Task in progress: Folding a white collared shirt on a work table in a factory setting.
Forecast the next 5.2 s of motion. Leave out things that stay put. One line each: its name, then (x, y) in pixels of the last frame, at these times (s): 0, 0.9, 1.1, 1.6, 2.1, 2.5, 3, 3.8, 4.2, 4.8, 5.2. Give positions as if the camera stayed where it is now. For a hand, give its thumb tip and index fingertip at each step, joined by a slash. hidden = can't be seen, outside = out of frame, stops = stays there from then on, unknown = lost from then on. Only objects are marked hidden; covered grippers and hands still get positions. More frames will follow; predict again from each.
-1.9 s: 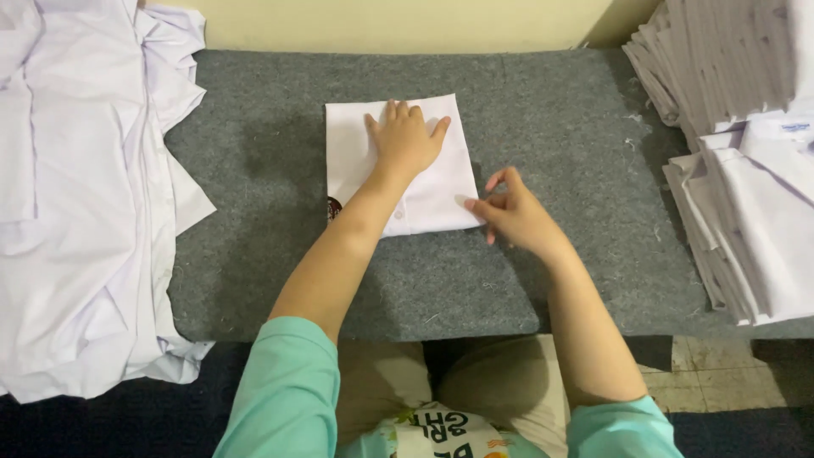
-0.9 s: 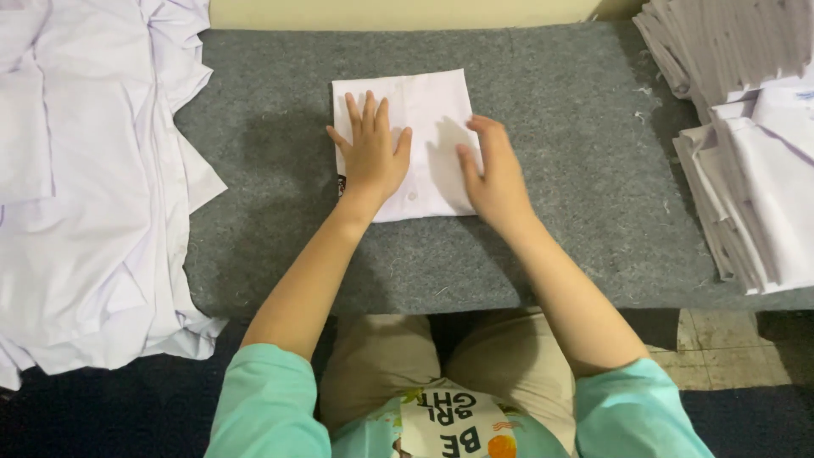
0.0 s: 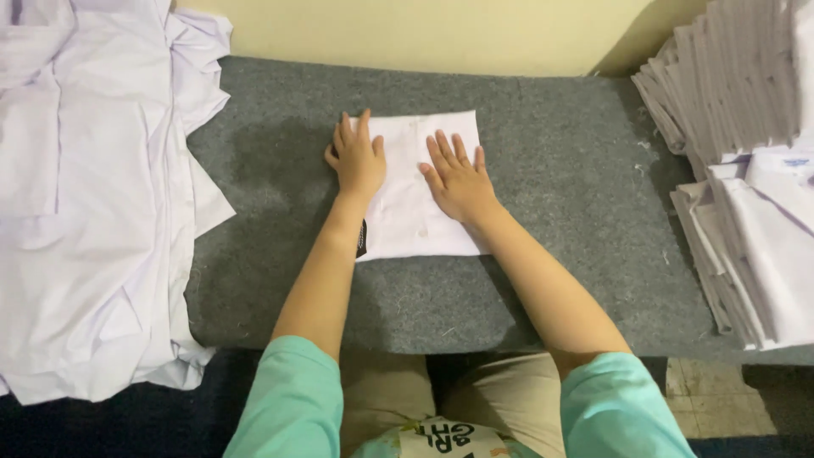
left hand: (380, 141)/(364, 114) (368, 160)/(350, 175) (369, 150)/(360, 161) (357, 135)/(347, 141) (358, 117)/(351, 132) (360, 116)/(355, 126) stops
right hand: (422, 166)/(429, 142) (499, 140)/(519, 128) (494, 139)/(511, 127) (482, 148)/(484, 147) (474, 113)/(474, 126) (474, 118)/(473, 123) (474, 124)/(476, 127) (472, 120)/(472, 121) stops

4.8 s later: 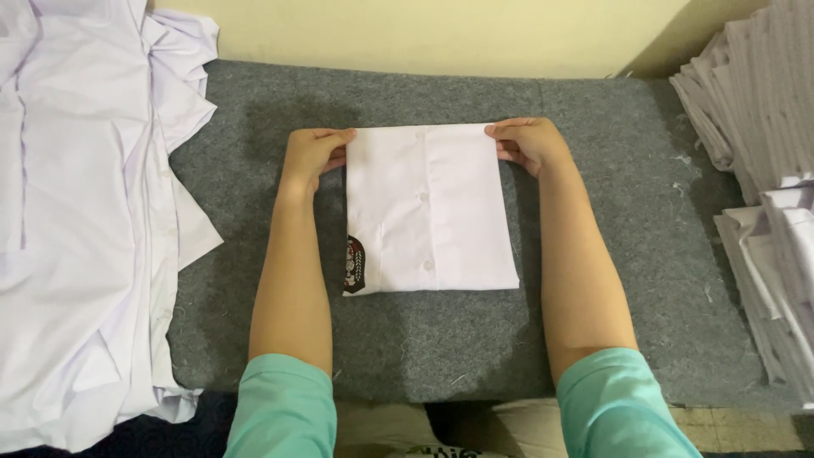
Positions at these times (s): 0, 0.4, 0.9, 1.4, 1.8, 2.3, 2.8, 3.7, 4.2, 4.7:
white collared shirt: (429, 209) (427, 208) (428, 212) (428, 211) (427, 209) (428, 210) (428, 207) (309, 167) (415, 200) (424, 226)
left hand: (360, 129)/(352, 134) (359, 127)/(350, 134) (356, 167)/(351, 168) (354, 140)/(351, 153) (356, 127)/(351, 136) (348, 124)/(346, 140) (367, 191)/(346, 199) (307, 74)/(291, 70) (370, 158)/(335, 144) (368, 281)/(345, 258)
right hand: (489, 131)/(488, 128) (489, 130)/(489, 127) (496, 151)/(492, 152) (494, 142)/(489, 144) (494, 128)/(491, 129) (493, 132)/(490, 133) (522, 114)/(512, 117) (526, 182)/(520, 180) (520, 224)/(518, 220) (503, 259)/(512, 261)

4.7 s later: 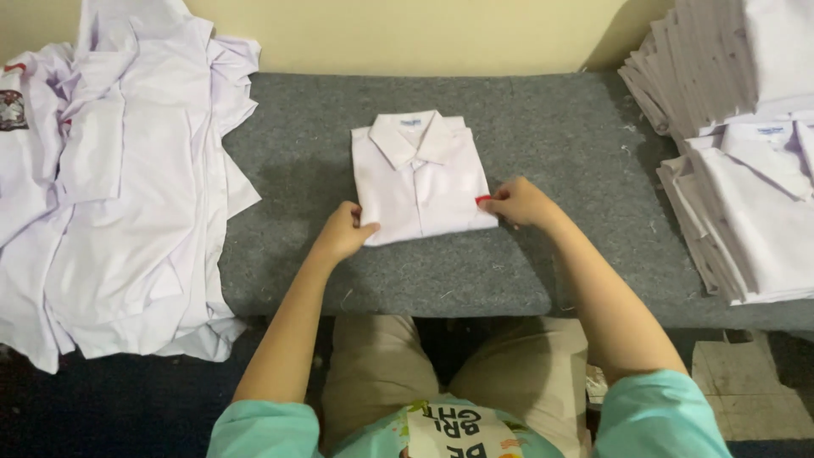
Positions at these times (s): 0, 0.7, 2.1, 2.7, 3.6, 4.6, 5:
white collared shirt: (421, 182) (439, 211) (440, 212) (440, 209) stops
left hand: (377, 226)/(359, 213) (380, 155)/(372, 153) (370, 157)/(371, 158) (377, 147)/(369, 143) (372, 146)/(364, 130) (376, 161)/(371, 172) (374, 157)/(371, 164)
right hand: (485, 205)/(494, 211) (489, 155)/(494, 158) (489, 155)/(493, 155) (489, 144)/(493, 146) (488, 146)/(492, 138) (488, 159)/(495, 170) (491, 154)/(493, 159)

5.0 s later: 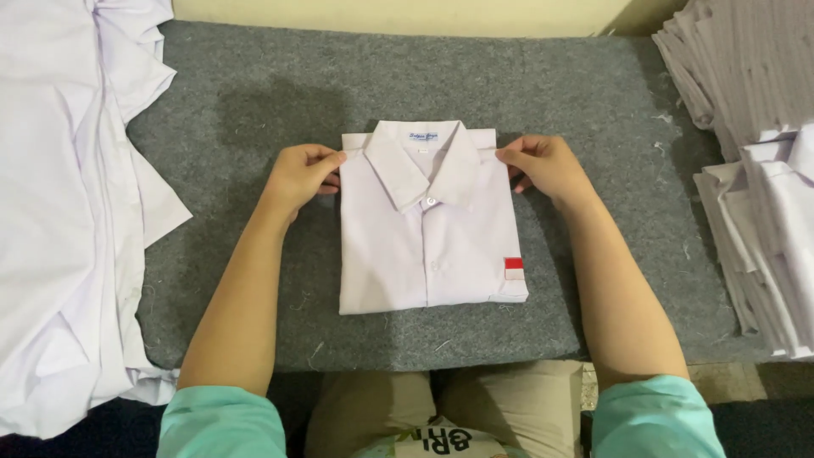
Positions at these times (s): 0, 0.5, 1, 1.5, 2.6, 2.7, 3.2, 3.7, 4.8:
left hand: (345, 156)/(341, 161) (346, 154)/(344, 149) (349, 170)/(338, 169) (349, 164)/(337, 160) (348, 171)/(338, 162) (348, 172)/(339, 164) (345, 157)/(339, 158) (341, 159)/(338, 159) (429, 202)/(406, 152)
right hand: (498, 154)/(500, 160) (496, 152)/(497, 157) (501, 154)/(499, 153) (499, 144)/(502, 146) (504, 169)/(501, 171) (502, 167)/(500, 169) (501, 160)/(498, 162) (503, 158)/(501, 162) (429, 189)/(449, 149)

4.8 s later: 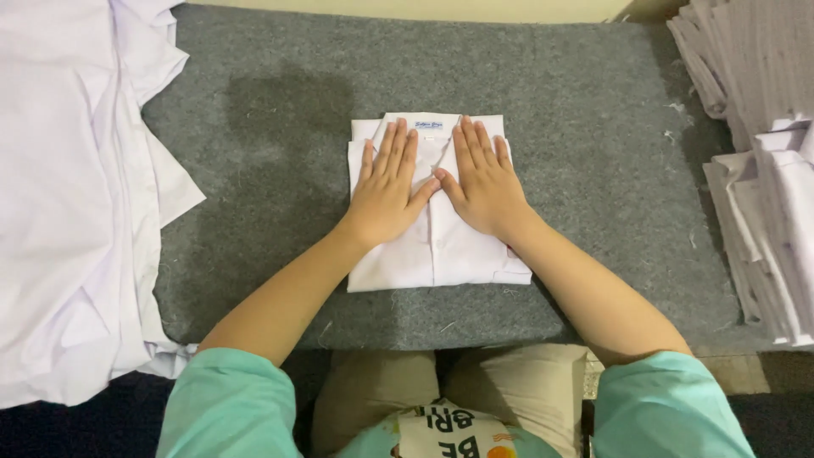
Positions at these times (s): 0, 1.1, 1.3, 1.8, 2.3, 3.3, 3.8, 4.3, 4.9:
white collared shirt: (435, 205) (430, 207) (433, 209) (438, 235) (449, 274) outside outside outside hidden
left hand: (437, 184)/(415, 135) (402, 268)/(366, 227) (366, 252)/(343, 225) (366, 263)/(353, 268) (369, 295)/(344, 251) outside outside outside (201, 242)/(140, 213)
right hand: (437, 172)/(457, 133) (492, 276)/(497, 239) (497, 267)/(520, 231) (505, 276)/(515, 266) (524, 291)/(529, 273) outside outside outside (529, 68)/(543, 30)

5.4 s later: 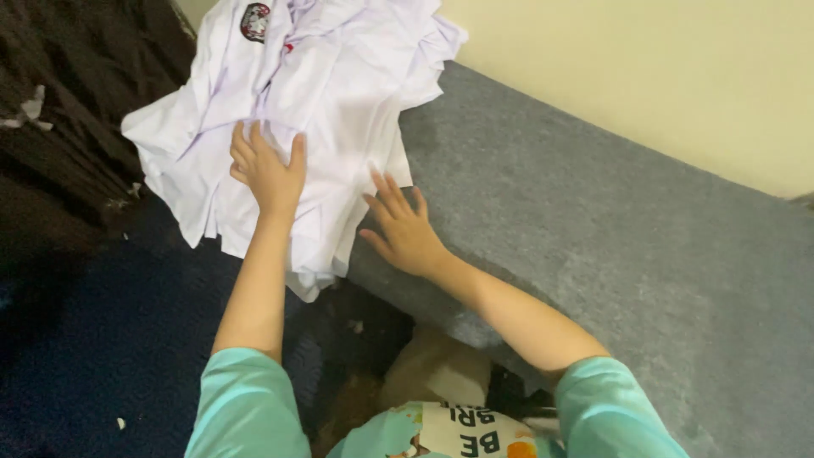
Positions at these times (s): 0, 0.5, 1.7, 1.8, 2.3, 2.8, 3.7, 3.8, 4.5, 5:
white collared shirt: (299, 127) (288, 107) (641, 308) (640, 284) (673, 163) (685, 206) (605, 253) (605, 254) (603, 223) (649, 196)
left hand: (300, 139)/(258, 125) (288, 94)/(285, 88) (440, 181)/(448, 167) (437, 111)/(466, 101) unknown
right hand: (361, 234)/(365, 199) (320, 230)/(336, 180) (603, 350)/(602, 330) (629, 358)/(626, 338) outside unknown

